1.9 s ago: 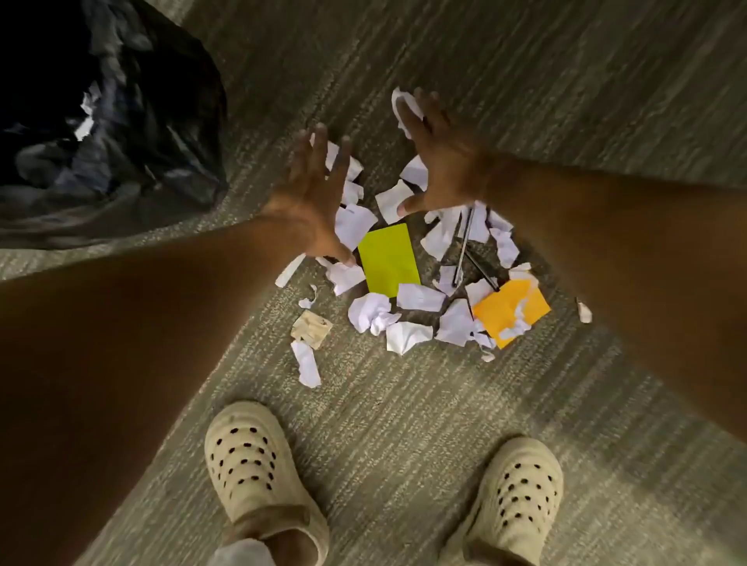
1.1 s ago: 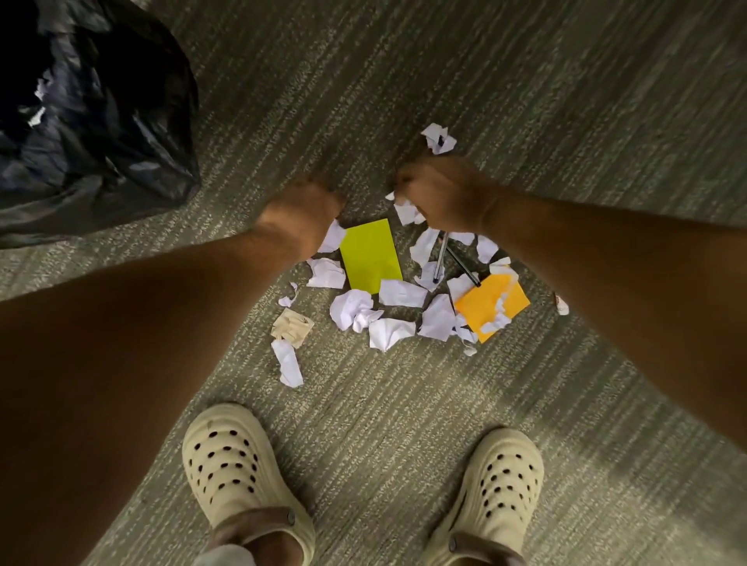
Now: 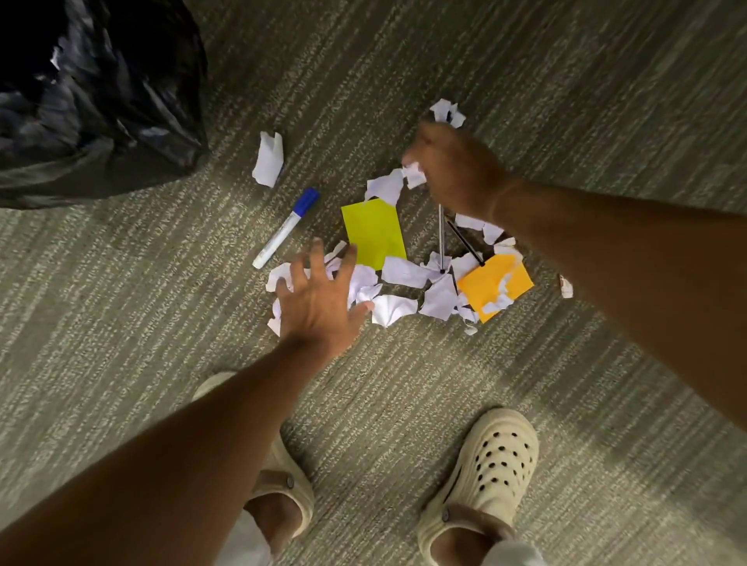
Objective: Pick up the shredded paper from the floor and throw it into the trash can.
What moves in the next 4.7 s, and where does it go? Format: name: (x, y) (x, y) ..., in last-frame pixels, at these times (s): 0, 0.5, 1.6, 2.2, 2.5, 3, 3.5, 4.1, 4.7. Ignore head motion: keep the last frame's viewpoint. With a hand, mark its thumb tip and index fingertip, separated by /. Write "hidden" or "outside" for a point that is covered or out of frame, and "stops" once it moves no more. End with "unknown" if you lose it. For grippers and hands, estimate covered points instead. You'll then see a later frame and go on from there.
large bunch of white paper scraps: (391, 287) (391, 287) (398, 321) (391, 317) (394, 317) (382, 313) (188, 152) (47, 54) (41, 65)
left hand: (368, 303)/(348, 248) (327, 311)/(331, 286) (361, 364)/(346, 305) (352, 328)/(363, 293) (352, 322)/(366, 296) (323, 309)/(348, 283) (80, 190)/(79, 118) outside (60, 203)/outside
right hand: (435, 161)/(414, 156) (428, 206)/(404, 200) (406, 347)/(453, 305) (405, 321)/(435, 298) (413, 320)/(424, 307) (398, 309)/(404, 287) (136, 129)/(135, 88) outside outside

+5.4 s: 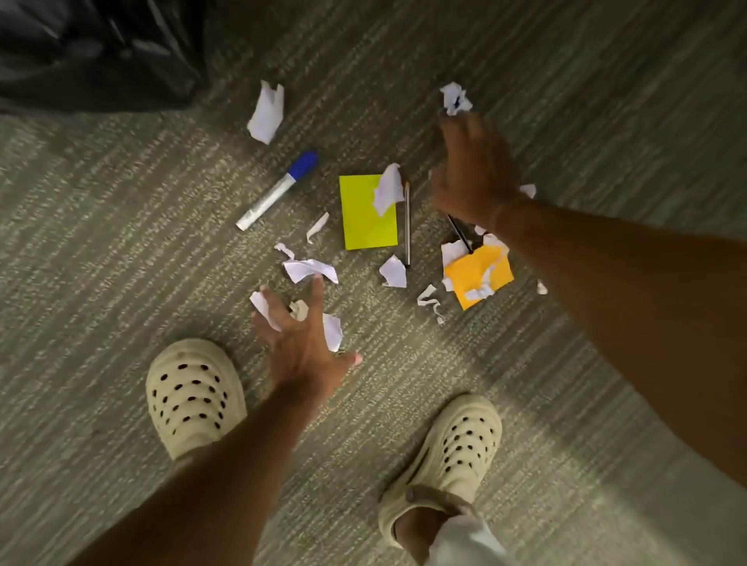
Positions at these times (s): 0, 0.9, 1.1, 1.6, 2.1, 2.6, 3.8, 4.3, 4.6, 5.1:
bunch of white and beige paper scraps: (301, 313) (324, 261) (328, 265) (337, 273) (322, 208) outside hidden hidden hidden hidden
bunch of white paper scraps: hidden (468, 192) (471, 189) (470, 203) (397, 135) outside hidden hidden hidden hidden
small bunch of white paper scraps: (388, 189) (388, 189) (388, 189) (388, 189) (388, 189) (388, 189) (388, 189) (388, 189) (383, 196) (482, 186)
left hand: (362, 355)/(316, 277) (336, 293)/(324, 218) (329, 292)/(322, 230) (309, 289)/(320, 260) (282, 229)/(298, 180) outside outside (282, 162)/(275, 93) unknown
right hand: (436, 172)/(446, 115) (459, 221)/(468, 173) (474, 220)/(468, 179) (482, 210)/(470, 204) (417, 146)/(399, 138) outside outside (411, 207)/(404, 153) (402, 211)/(372, 175) (495, 190)/(477, 177)

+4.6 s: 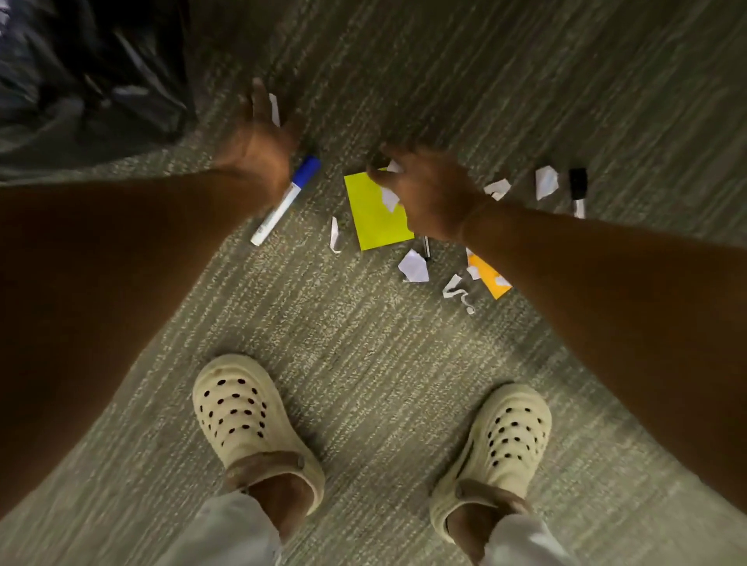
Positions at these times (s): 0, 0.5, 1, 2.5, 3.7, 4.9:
torn white paper scrap: hidden hidden hidden (349, 251) outside hidden
small bunch of white paper scraps: (391, 189) (497, 161) (509, 196) (463, 249) outside hidden
right hand: (413, 202)/(377, 169) (513, 164)/(491, 152) (512, 223)/(512, 183) (478, 240)/(471, 235) outside (478, 235)/(478, 136)

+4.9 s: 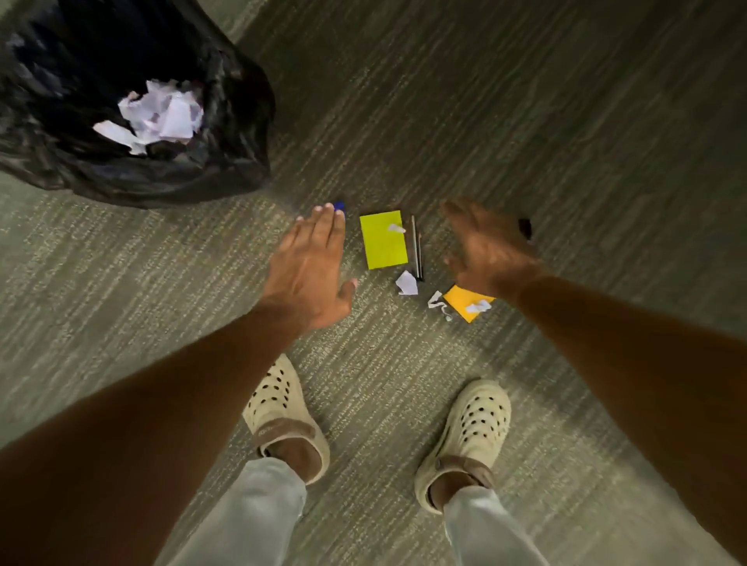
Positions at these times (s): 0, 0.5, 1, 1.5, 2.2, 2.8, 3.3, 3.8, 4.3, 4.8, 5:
small white paper scrap: (406, 282) (406, 282) (413, 289) hidden hidden hidden hidden (225, 148) hidden hidden hidden
thin white paper shreds: (439, 305) (439, 305) (427, 303) (414, 308) (413, 301) hidden hidden hidden hidden hidden hidden
left hand: (357, 279)/(336, 208) (402, 336)/(412, 283) (396, 311)/(414, 285) (381, 281)/(394, 271) (382, 237)/(392, 223) (394, 218)/(387, 218) (369, 252)/(383, 237) (188, 156)/(204, 142) (136, 125)/(117, 92) (166, 167)/(80, 73) (195, 188)/(121, 80)
right hand: (449, 257)/(449, 198) (477, 329)/(480, 292) (443, 315)/(440, 285) (418, 316)/(425, 294) (421, 321)/(415, 307) (419, 323)/(412, 312) (419, 263)/(406, 254) (256, 124)/(248, 115) (125, 91)/(120, 78) (149, 152)/(108, 85) (178, 158)/(152, 88)

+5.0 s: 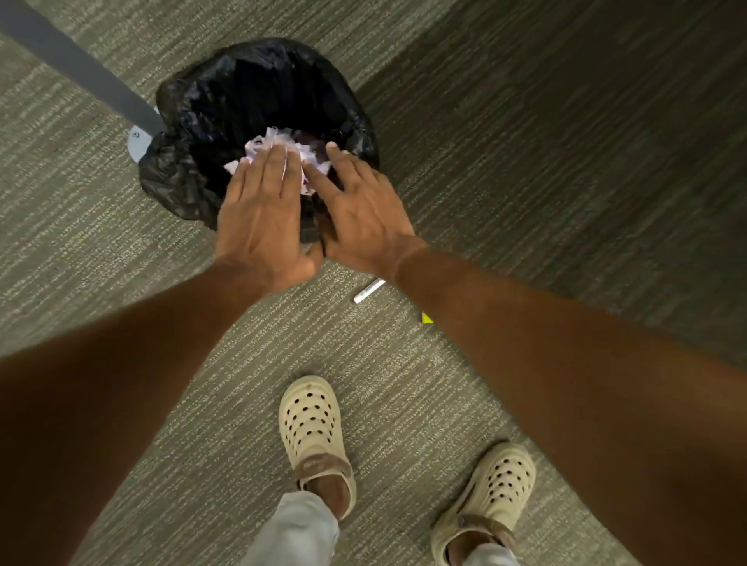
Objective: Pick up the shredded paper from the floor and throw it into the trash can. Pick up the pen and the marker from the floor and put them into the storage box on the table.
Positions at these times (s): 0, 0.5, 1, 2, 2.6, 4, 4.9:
blue-capped white marker: (370, 291) (370, 291) (370, 291) (402, 268) (399, 265) (577, 314) outside
black-capped white marker: (568, 328) (568, 328) (568, 328) (568, 328) (568, 328) (579, 307) outside
pair of pencils: (474, 309) (474, 309) (474, 309) (474, 296) (491, 311) (618, 344) outside
left hand: (323, 245)/(291, 151) (441, 351)/(435, 281) (456, 363)/(454, 302) (410, 315)/(402, 270) (389, 294)/(393, 263) (571, 325)/(566, 309) outside
right hand: (320, 221)/(311, 160) (456, 349)/(469, 298) (483, 344)/(493, 318) (479, 320)/(491, 295) (492, 315)/(493, 314) (624, 362)/(619, 356) outside

